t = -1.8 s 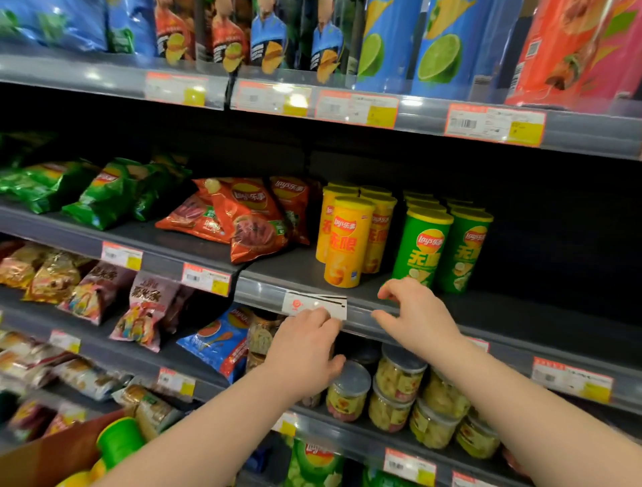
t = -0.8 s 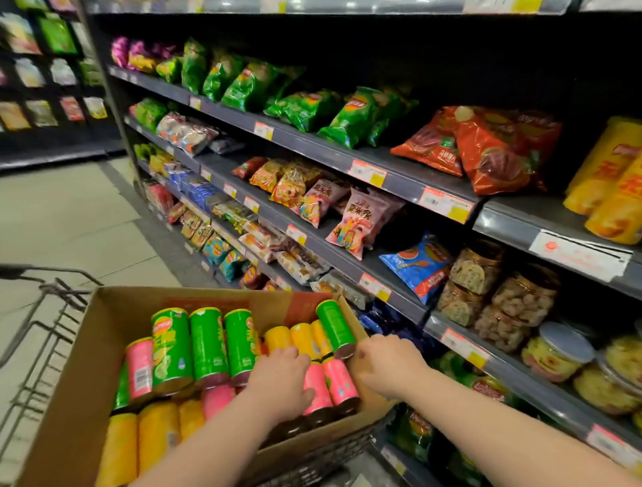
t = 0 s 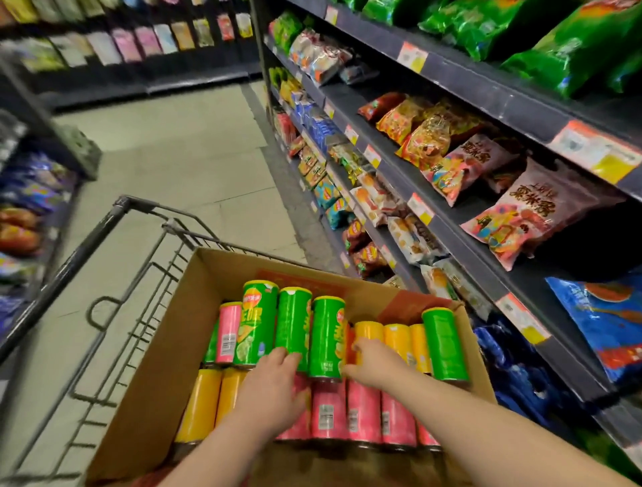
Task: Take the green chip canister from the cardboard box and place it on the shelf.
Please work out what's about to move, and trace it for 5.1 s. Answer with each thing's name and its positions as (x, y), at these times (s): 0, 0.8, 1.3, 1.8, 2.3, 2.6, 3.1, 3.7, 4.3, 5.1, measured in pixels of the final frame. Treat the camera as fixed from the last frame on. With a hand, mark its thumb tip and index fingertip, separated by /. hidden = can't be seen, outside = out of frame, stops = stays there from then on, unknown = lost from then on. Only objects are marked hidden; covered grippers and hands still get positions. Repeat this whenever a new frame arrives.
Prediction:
green chip canister: (327, 338) (364, 351) (386, 366) (426, 400) outside outside hidden hidden hidden hidden
green chip canister: (293, 327) (294, 321) (302, 333) (367, 380) (475, 471) outside hidden hidden hidden hidden
left hand: (312, 381)/(302, 343) (325, 338)/(287, 299) (323, 342)/(286, 299) (376, 400)/(352, 358) outside/(464, 416) outside/(576, 481) unknown
right hand: (341, 366)/(354, 350) (353, 364)/(368, 352) (376, 378)/(390, 363) (411, 413)/(431, 390) outside outside unknown

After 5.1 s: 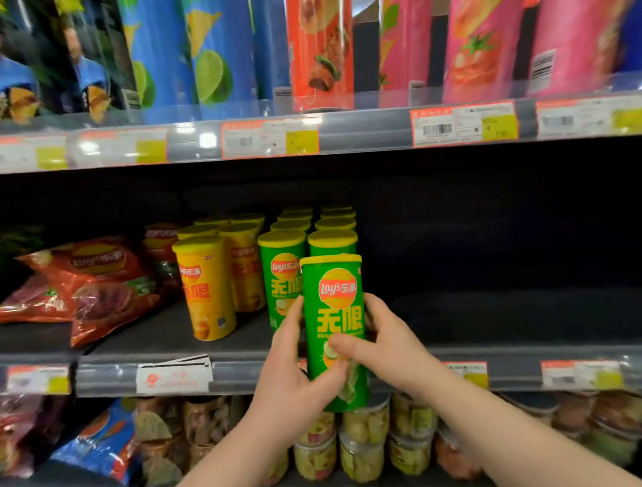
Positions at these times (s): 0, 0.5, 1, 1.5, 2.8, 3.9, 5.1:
green chip canister: (335, 331) (413, 267) (390, 257) (385, 249) stops
left hand: (352, 352)/(306, 290) (330, 359)/(321, 357) (328, 359)/(320, 358) (328, 359)/(320, 357) outside unknown
right hand: (323, 345)/(338, 295) (401, 270)/(419, 248) (385, 274)/(399, 246) (380, 264)/(392, 243) (291, 457)/(286, 427) outside outside

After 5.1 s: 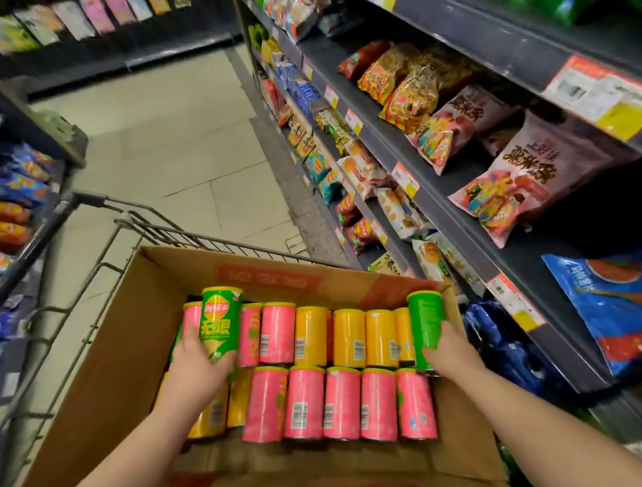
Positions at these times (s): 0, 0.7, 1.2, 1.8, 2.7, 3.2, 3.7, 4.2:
green chip canister: (220, 329) (228, 346) (271, 400) outside hidden hidden hidden hidden
green chip canister: (427, 330) (422, 335) (415, 392) outside hidden hidden hidden hidden
left hand: (235, 357)/(195, 325) (242, 360)/(222, 354) (288, 404)/(263, 387) outside unknown
right hand: (424, 349)/(440, 327) (411, 346)/(437, 333) (403, 414)/(427, 385) outside unknown

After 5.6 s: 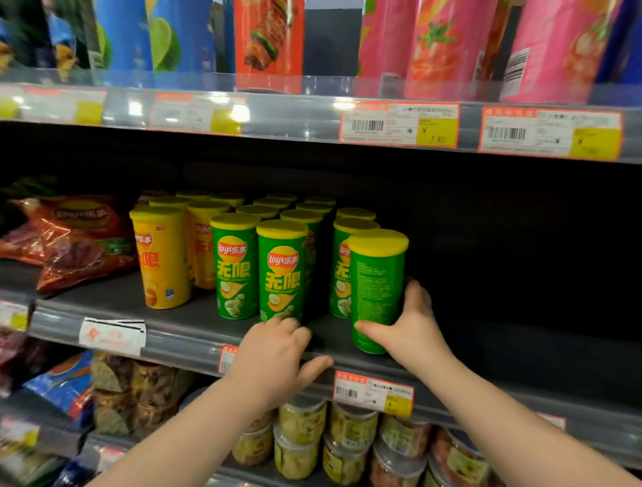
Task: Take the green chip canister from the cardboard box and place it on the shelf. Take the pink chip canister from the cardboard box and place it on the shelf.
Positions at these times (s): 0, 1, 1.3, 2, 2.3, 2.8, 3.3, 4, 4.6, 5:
green chip canister: (377, 291) (345, 290) (335, 288) stops
left hand: (328, 358)/(298, 354) (319, 365)/(298, 355) (319, 366)/(297, 356) (319, 366)/(297, 357) (319, 366)/(297, 356) (320, 365)/(298, 357) (318, 368)/(295, 360) outside/(314, 450) outside outside
right hand: (355, 325)/(393, 278) (333, 329)/(368, 287) (326, 326)/(356, 285) (335, 328)/(356, 281) (325, 325)/(357, 282) (323, 326)/(347, 286) (333, 334)/(355, 296) (355, 456)/(350, 397) outside outside

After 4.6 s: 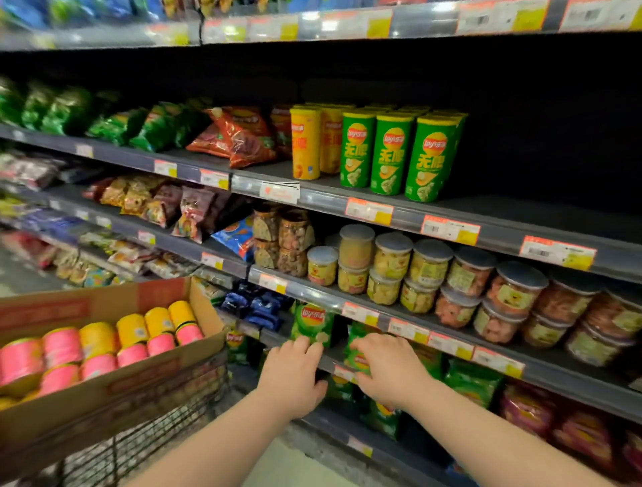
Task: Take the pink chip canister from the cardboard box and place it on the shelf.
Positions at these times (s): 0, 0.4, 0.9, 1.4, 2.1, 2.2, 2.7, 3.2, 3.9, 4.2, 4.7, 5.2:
short pink chip canister: (60, 379) (60, 379) (60, 379) (60, 379) (60, 379) (60, 379) (59, 394) (31, 407) (19, 375) (30, 358) (72, 351) (220, 372)
short pink chip canister: (98, 367) (98, 367) (98, 367) (98, 367) (98, 367) (98, 367) (95, 379) (91, 381) (82, 356) (87, 343) (134, 344) (270, 377)
left hand: (328, 376)/(320, 339) (250, 389)/(246, 354) (79, 382)/(83, 354) (30, 388)/(27, 368) (46, 391)/(31, 389) (52, 392)/(35, 393) (77, 383)/(48, 402) (50, 395)/(23, 411) (39, 364)/(20, 369) (41, 346)/(33, 348) (73, 341)/(85, 337) (227, 367)/(226, 358)
right hand: (351, 369)/(347, 339) (281, 379)/(283, 357) (123, 371)/(133, 351) (88, 369)/(95, 351) (94, 370)/(102, 366) (95, 374)/(102, 369) (84, 381)/(104, 373) (75, 388)/(110, 364) (67, 360)/(96, 347) (75, 343)/(101, 330) (122, 346)/(151, 330) (263, 377)/(283, 363)

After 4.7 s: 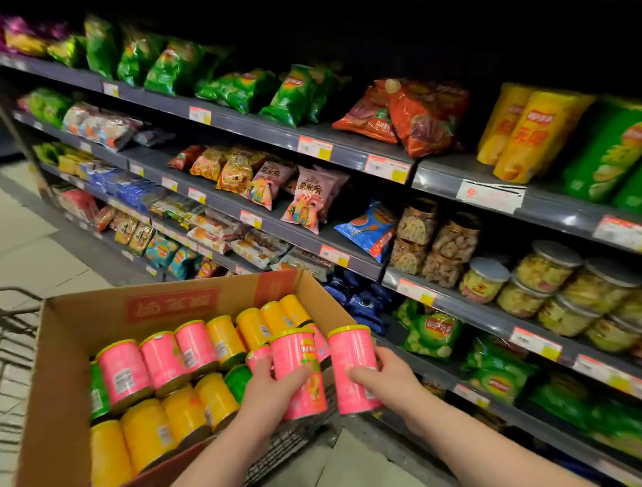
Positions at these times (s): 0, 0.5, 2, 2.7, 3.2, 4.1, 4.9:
short pink chip canister: (298, 374) (506, 432) outside outside outside outside outside
short pink chip canister: (355, 369) (582, 451) outside outside outside outside outside
left hand: (316, 368)/(296, 353) (539, 434)/(495, 409) outside outside outside outside outside
right hand: (347, 372)/(358, 349) (571, 449)/(570, 425) outside outside outside outside outside

